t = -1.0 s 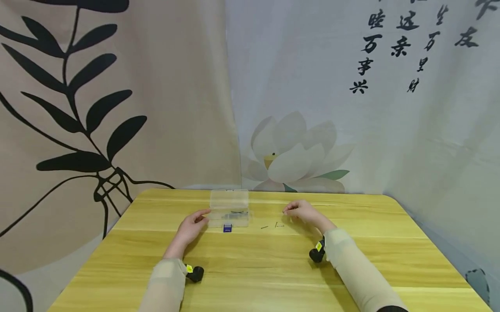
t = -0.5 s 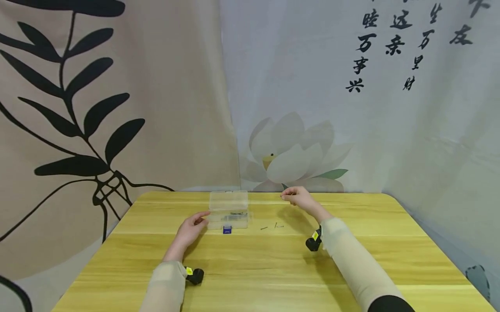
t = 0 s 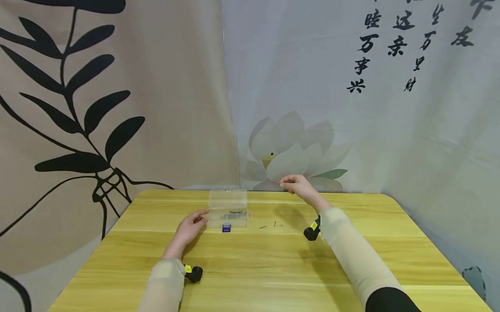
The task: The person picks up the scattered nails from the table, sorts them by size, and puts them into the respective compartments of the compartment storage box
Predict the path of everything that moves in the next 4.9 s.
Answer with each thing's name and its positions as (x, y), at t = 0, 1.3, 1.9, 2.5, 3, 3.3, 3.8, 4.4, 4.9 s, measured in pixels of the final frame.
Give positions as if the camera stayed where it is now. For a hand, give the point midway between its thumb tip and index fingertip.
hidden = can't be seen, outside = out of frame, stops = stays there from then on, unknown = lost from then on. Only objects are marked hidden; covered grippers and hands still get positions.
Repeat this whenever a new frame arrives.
small thin metal nail: (280, 185) (248, 191) (243, 211) hidden hidden hidden hidden hidden hidden
right hand: (275, 184) (245, 191) (238, 211) (243, 212) (272, 214) (278, 221) (278, 225) stops

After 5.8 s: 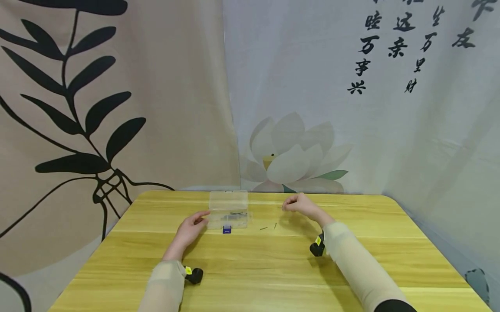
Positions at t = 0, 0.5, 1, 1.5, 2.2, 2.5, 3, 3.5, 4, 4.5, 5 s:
small thin metal nail: (283, 209) (280, 201) (271, 202) (257, 207) (245, 215) (244, 216) hidden hidden hidden hidden hidden
right hand: (278, 208) (277, 200) (269, 203) (254, 206) (241, 215) (240, 216) (249, 212) (268, 215) (271, 222) stops

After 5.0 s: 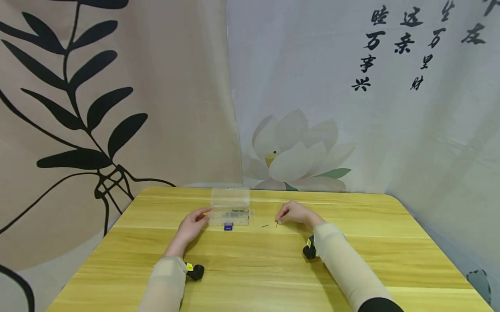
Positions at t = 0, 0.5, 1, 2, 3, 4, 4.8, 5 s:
small dark metal nail: (277, 224) (276, 223) (279, 202) (276, 193) (251, 205) (246, 213) hidden hidden
right hand: (272, 221) (273, 220) (275, 201) (273, 192) (248, 204) (241, 212) (261, 222) (262, 224)

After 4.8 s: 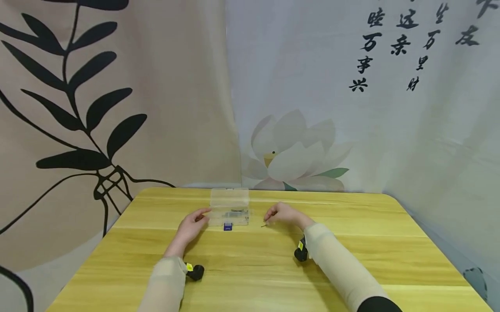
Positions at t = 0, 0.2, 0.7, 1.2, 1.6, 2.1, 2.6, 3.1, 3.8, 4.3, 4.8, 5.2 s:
small dark metal nail: (264, 225) (264, 225) (264, 226) (263, 227) (268, 219) (269, 202) (271, 197) (269, 200) (264, 201) (262, 200) (257, 200) (255, 204)
right hand: (260, 221) (261, 223) (261, 226) (261, 226) (264, 221) (267, 204) (268, 199) (266, 201) (262, 201) (258, 201) (255, 201) (252, 204)

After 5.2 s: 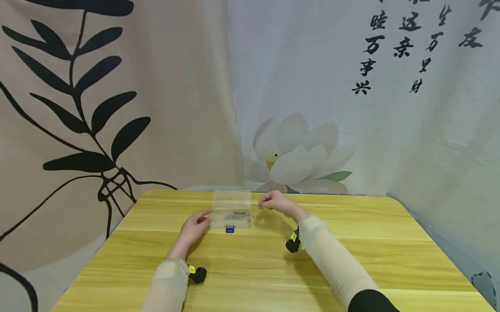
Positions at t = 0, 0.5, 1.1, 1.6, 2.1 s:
small dark metal nail: (257, 206) (254, 212) (250, 216) stops
right hand: (254, 207) (249, 212) (245, 215) stops

